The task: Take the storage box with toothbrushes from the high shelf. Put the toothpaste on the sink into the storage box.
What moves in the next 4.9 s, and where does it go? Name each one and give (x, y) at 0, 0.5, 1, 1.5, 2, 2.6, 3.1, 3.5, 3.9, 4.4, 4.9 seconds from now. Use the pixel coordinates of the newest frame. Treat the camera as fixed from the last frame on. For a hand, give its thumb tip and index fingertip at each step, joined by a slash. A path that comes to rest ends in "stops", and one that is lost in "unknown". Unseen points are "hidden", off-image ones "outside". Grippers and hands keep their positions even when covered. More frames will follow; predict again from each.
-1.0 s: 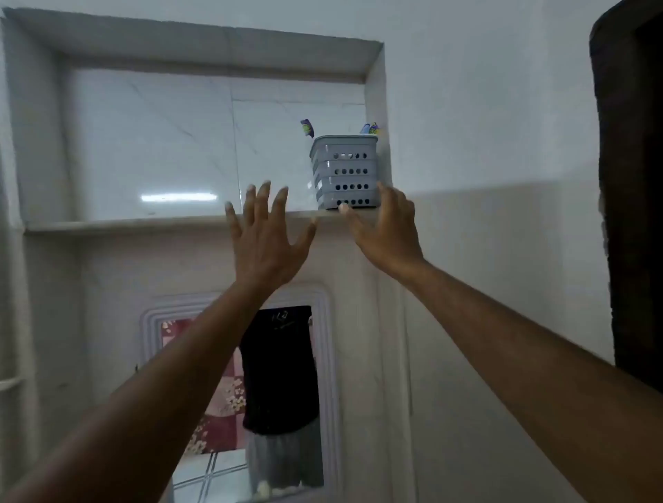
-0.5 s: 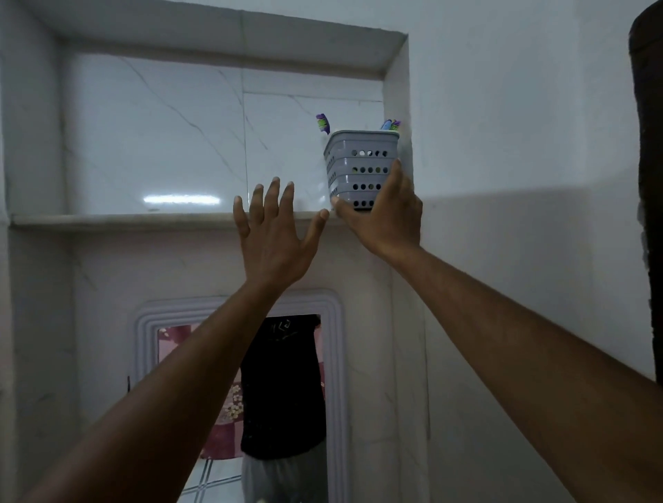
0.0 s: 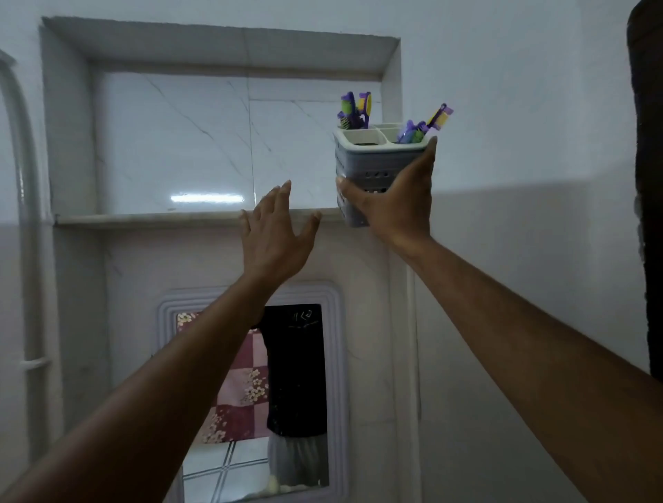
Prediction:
gray perforated toothbrush storage box: (380, 172) (380, 335) outside outside outside outside outside outside outside outside outside
left hand: (316, 211)/(284, 180) (317, 334)/(296, 309) outside outside outside outside outside outside outside outside outside
right hand: (339, 177)/(434, 137) (343, 342)/(414, 295) outside/(393, 501) outside outside outside outside outside outside outside outside

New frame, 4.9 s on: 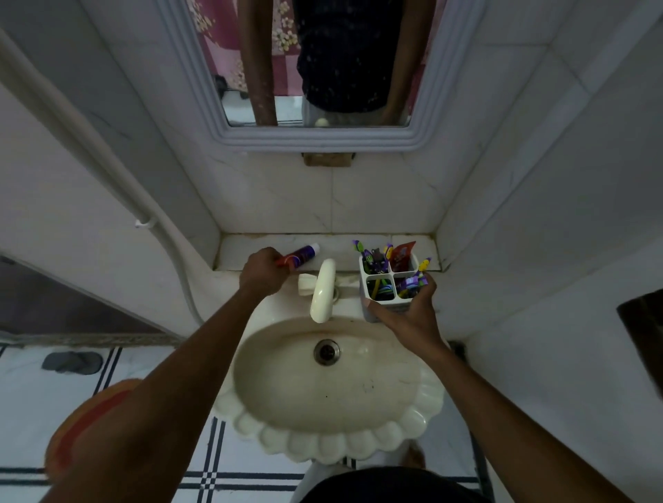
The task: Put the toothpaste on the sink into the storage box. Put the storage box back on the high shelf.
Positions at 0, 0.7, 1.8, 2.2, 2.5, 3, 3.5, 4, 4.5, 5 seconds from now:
gray perforated toothbrush storage box: (390, 284) (394, 289) (392, 287) (411, 264) (475, 201) hidden hidden hidden hidden hidden
red toothpaste tube with red cap: (401, 257) (404, 261) (404, 256) (431, 221) (513, 127) hidden hidden hidden hidden hidden
red and purple toothpaste tube with white cap: (295, 258) (382, 252) (387, 290) (406, 251) (477, 172) hidden hidden hidden hidden hidden
left hand: (290, 267)/(281, 263) (371, 220)/(362, 217) (366, 260)/(362, 254) (353, 241)/(339, 218) (389, 176)/(368, 145) unknown
right hand: (366, 304)/(411, 270) (364, 311)/(413, 273) (361, 302)/(413, 269) (384, 266)/(440, 243) (441, 190)/(518, 159) unknown

